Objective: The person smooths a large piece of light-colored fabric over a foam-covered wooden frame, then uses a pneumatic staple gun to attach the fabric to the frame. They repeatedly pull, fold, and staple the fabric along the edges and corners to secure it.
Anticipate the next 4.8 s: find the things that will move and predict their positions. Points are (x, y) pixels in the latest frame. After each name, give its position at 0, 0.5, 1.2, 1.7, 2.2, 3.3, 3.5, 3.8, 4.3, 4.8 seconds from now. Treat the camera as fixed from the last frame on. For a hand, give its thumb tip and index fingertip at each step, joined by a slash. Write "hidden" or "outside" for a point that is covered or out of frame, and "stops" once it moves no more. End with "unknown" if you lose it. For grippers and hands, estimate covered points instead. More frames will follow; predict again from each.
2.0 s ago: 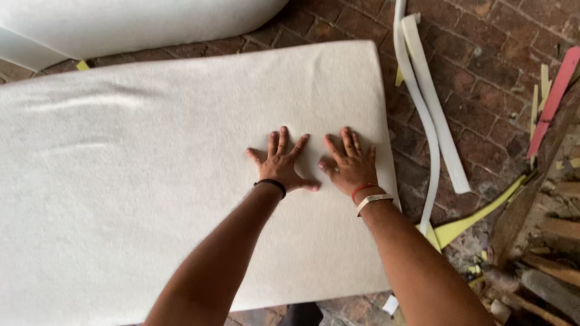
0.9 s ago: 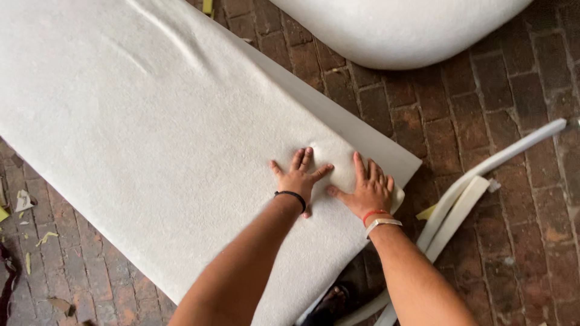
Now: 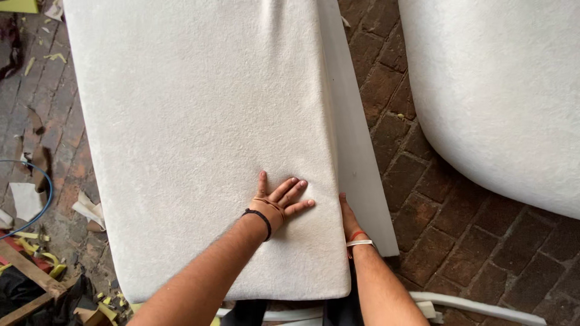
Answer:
foam-covered wooden frame: (208, 118) (214, 134) (208, 47) (149, 97) (184, 93) outside stops
cream upholstery fabric: (208, 118) (214, 134) (189, 77) (106, 160) (161, 146) outside stops
left hand: (262, 226)/(314, 204) (261, 224)/(305, 199) (171, 196)/(155, 153) (96, 258)/(86, 235) (141, 241)/(104, 225) outside/(96, 299) (8, 325)/(18, 295) outside outside outside
right hand: (334, 184)/(324, 186) (311, 181)/(304, 182) (352, 136)/(368, 159) (153, 265)/(195, 226) (221, 219)/(244, 201) (152, 233)/(151, 201) (38, 283)/(31, 251) outside outside outside

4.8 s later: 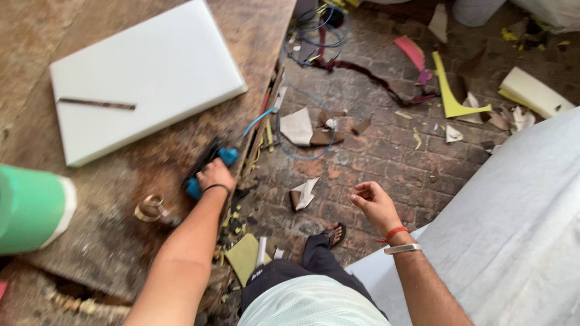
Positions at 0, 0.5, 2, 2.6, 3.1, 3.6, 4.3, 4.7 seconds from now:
blue pneumatic staple gun: (209, 167) (347, 143) outside outside (578, 156) outside outside outside
left hand: (231, 173)/(217, 161) (338, 158)/(334, 147) outside outside outside outside outside outside
right hand: (354, 195)/(358, 189) (400, 164)/(410, 149) outside outside (551, 147)/(547, 159) (574, 140)/(556, 146) outside outside

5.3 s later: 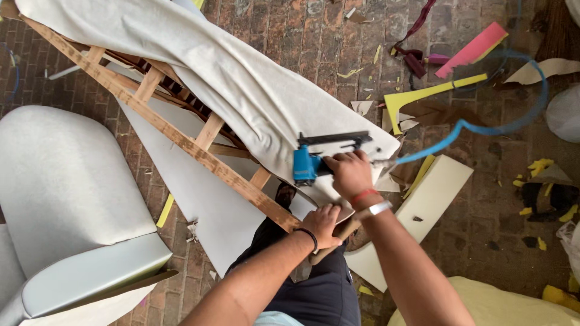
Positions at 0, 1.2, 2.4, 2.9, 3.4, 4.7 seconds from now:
cream upholstery fabric: (222, 72) (252, 125) (271, 128) (273, 137) (285, 150) (284, 143)
blue pneumatic staple gun: (324, 159) (288, 155) stops
left hand: (337, 244)/(337, 208) (337, 223)/(341, 215) (318, 239)/(322, 238) (310, 258)/(311, 254) (316, 260)/(315, 260) (294, 245)/(308, 241)
right hand: (338, 171)/(324, 159) (318, 258)/(326, 251) (300, 271)/(308, 257) (293, 268)/(298, 259) (303, 272)/(312, 265) (267, 253)/(271, 250)

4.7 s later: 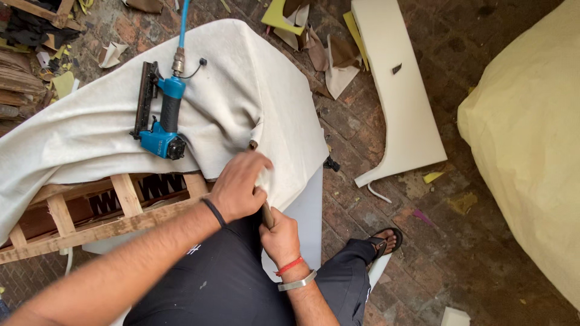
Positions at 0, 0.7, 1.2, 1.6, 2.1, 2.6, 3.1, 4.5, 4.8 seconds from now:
cream upholstery fabric: (163, 118) (71, 122) (60, 133) (91, 126) (105, 123) (118, 124) (140, 110) (170, 101) (170, 100)
blue pneumatic staple gun: (161, 115) (161, 115) (182, 114) (311, 183) (292, 200) (368, 190) (349, 193) (298, 207) (298, 209)
left hand: (259, 186)/(266, 167) (282, 175)/(272, 173) (290, 175)/(281, 172) (286, 175)/(273, 171) (278, 179)/(265, 174) (272, 178)/(257, 173) (313, 184)/(293, 175) (269, 174)/(269, 160) (267, 171)/(269, 158)
right hand: (263, 225)/(264, 218) (272, 167)/(277, 161) (208, 120)/(184, 105) (316, 205)/(324, 189) (301, 221)/(308, 205) (348, 194)/(352, 199) (331, 198)/(336, 200) (287, 209)/(286, 192) (285, 214)/(285, 195)

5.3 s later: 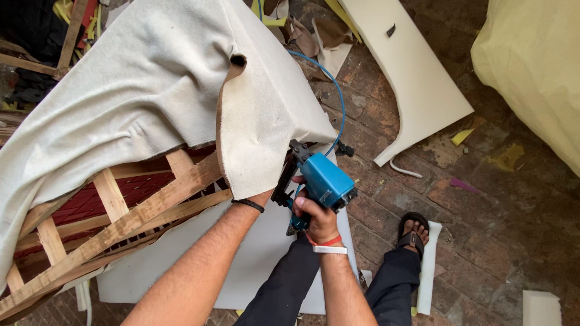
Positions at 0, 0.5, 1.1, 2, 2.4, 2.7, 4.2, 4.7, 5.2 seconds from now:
cream upholstery fabric: (154, 95) (136, 93) (137, 93) (137, 95) (131, 93) (126, 95) (127, 99) (148, 106) (144, 99)
blue pneumatic staple gun: (316, 186) (319, 178) (316, 178) (307, 183) (310, 182) (294, 194) (347, 178) (317, 184) (323, 180)
left hand: (282, 158)/(282, 146) (279, 180)/(233, 156) (278, 167)/(268, 130) (259, 163)/(269, 155) (264, 158)/(248, 126) (264, 161)/(256, 111) (284, 158)/(250, 104) (290, 151)/(281, 102) (285, 149)/(278, 100)
right hand: (298, 198)/(295, 179) (301, 195)/(301, 171) (299, 196)/(301, 171) (295, 200)/(303, 196) (295, 195)/(305, 195) (290, 200)/(295, 184) (336, 199)/(340, 180) (309, 197)/(304, 174) (313, 193)/(312, 188)

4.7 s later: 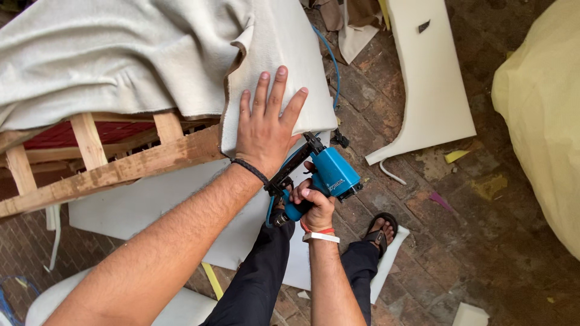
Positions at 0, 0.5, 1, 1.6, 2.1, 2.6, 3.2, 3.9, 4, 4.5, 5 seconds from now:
cream upholstery fabric: (159, 59) (156, 49) (89, 36) (117, 73) (119, 78) (110, 68) (90, 56) (72, 59) (46, 48) (41, 52) (94, 71)
blue pneumatic staple gun: (317, 178) (324, 174) (389, 141) (335, 22) (341, 43) (341, 48) (338, 68) (353, 115) (345, 112) (315, 109) (325, 124)
left hand: (298, 139)/(304, 88) (294, 135)/(301, 85) (314, 136)/(311, 84) (338, 188)/(340, 142) (273, 129)/(285, 90) (259, 111)/(272, 98) (267, 120)/(274, 111) (243, 142)/(251, 140) (208, 111)/(236, 113) (221, 3)/outside (316, 86)/(308, 88)
right hand: (307, 190)/(306, 164) (310, 185)/(310, 178) (366, 159)/(371, 132) (302, 56)/(332, 40) (308, 67)/(340, 53) (311, 71)/(337, 61) (314, 96)/(352, 68) (326, 139)/(355, 122) (321, 135)/(351, 115) (298, 132)/(332, 104) (302, 156)/(341, 114)

